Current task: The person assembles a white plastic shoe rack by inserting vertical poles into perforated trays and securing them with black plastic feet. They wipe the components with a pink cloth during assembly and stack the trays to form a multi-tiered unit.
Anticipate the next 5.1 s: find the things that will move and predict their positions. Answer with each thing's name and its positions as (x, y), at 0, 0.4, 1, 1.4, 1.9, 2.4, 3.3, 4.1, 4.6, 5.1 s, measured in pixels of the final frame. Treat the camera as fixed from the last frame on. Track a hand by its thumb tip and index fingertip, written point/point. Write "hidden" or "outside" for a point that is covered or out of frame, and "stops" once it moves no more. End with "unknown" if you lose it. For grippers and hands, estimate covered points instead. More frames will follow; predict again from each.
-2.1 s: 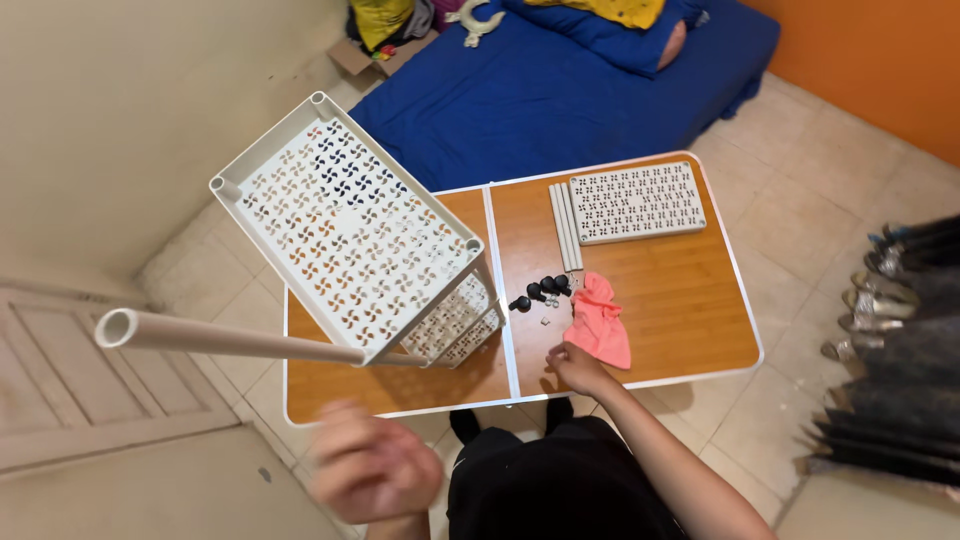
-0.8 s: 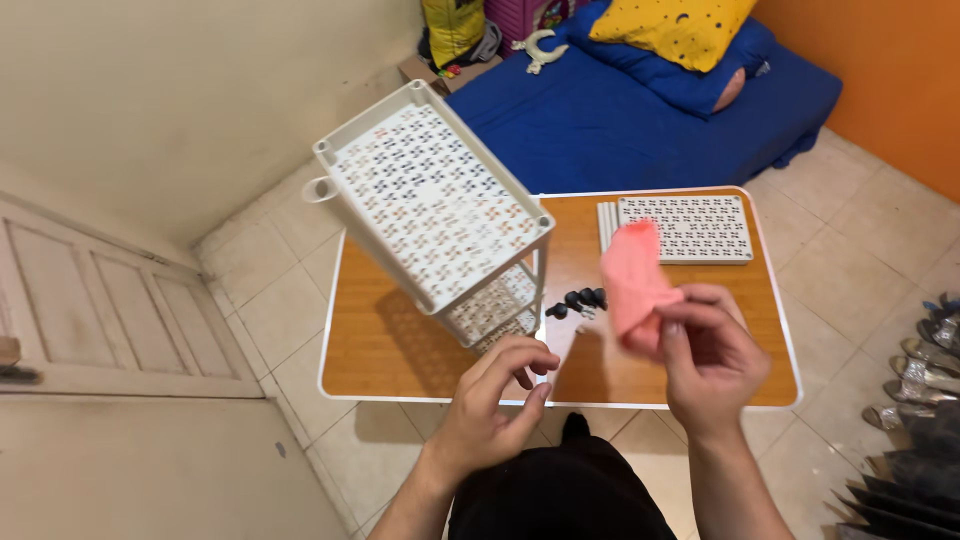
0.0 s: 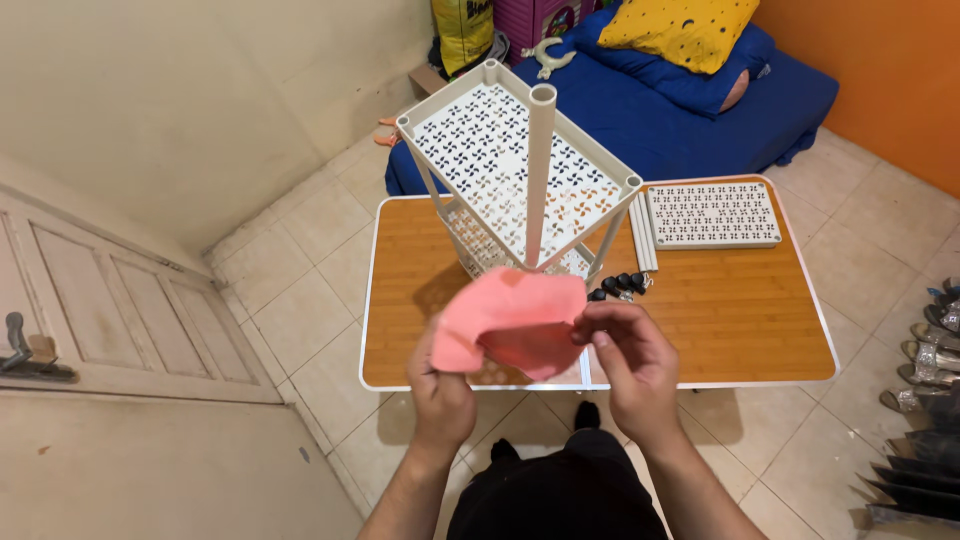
pink cloth: (510, 318) (541, 281) (566, 225) (610, 126) (582, 239) (612, 198) (569, 175) (546, 217) (547, 122) (545, 219)
left hand: (457, 339)/(476, 314) (490, 269)/(525, 241) (552, 211)/(536, 193) (555, 87)/(557, 100) (558, 207)/(560, 205) (556, 138)/(570, 136) (562, 159)/(564, 132) (548, 202)/(559, 193) (537, 115)/(555, 101) (551, 220)/(558, 178)
right hand: (597, 335)/(590, 315) (543, 283)/(536, 246) (530, 292)/(510, 269) (530, 304)/(536, 295) (521, 300)/(513, 261) (525, 313)/(526, 298) (572, 172)/(573, 119) (558, 202)/(541, 159) (564, 94)/(535, 60) (566, 200)/(551, 170)

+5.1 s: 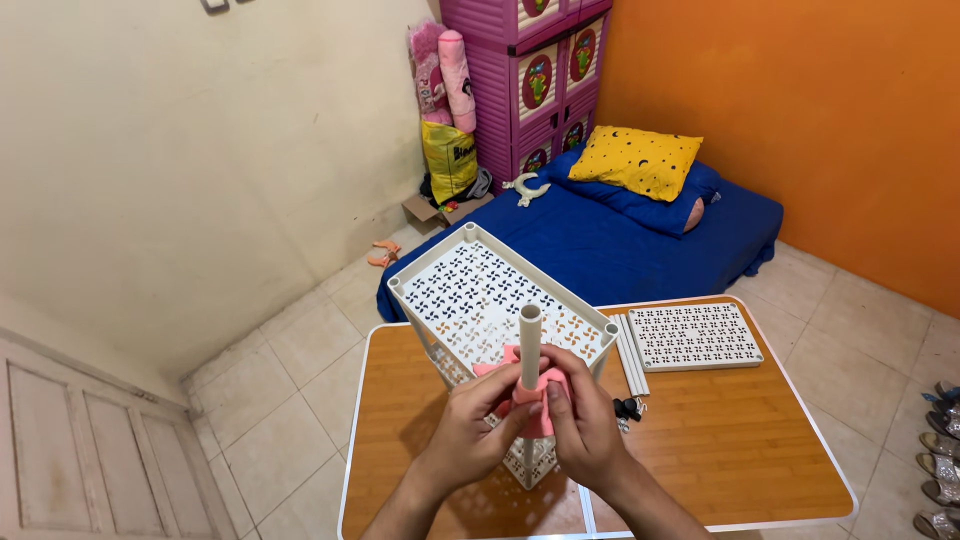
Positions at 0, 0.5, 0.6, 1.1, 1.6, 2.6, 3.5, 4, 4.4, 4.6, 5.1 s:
pink cloth: (531, 397) (552, 331) (551, 353) (538, 392) (494, 378) (550, 481) (547, 491) (562, 510) (607, 531) (644, 505) (633, 480)
left hand: (537, 403)/(541, 361) (544, 337)/(554, 297) (556, 362)/(557, 320) (542, 428)/(546, 378) (429, 397)/(443, 383) (546, 435)/(554, 442) (548, 441)/(547, 434) (570, 491)/(572, 473) (619, 495)/(630, 476) (646, 451)/(645, 419) (656, 417)/(641, 398)
right hand: (550, 379)/(533, 346) (562, 338)/(560, 280) (559, 357)/(556, 305) (558, 420)/(546, 374) (575, 413)/(568, 365) (573, 383)/(552, 412) (571, 392)/(546, 407) (579, 478)/(583, 436) (622, 487)/(615, 475) (656, 457)/(650, 445) (657, 406)/(650, 387)

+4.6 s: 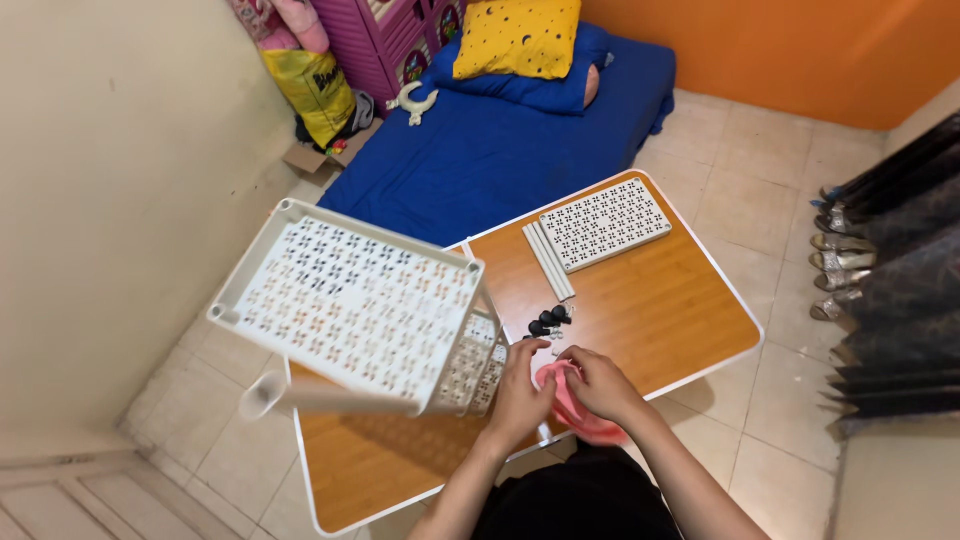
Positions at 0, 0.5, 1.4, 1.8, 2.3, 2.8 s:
pink cloth: (574, 408) (572, 380) stops
white plastic pole: (543, 262) (543, 262) (543, 257) (547, 262) (579, 292) (536, 312)
left hand: (551, 373)/(544, 343) (572, 324)/(557, 309) (553, 321)/(541, 311) (551, 303)/(537, 277) (546, 333)/(544, 310) (487, 388)/(483, 360)
right hand: (567, 371)/(561, 360) (575, 311)/(566, 294) (560, 295)/(558, 288) (580, 255)/(583, 248) (593, 300)/(607, 246) (491, 392)/(483, 368)

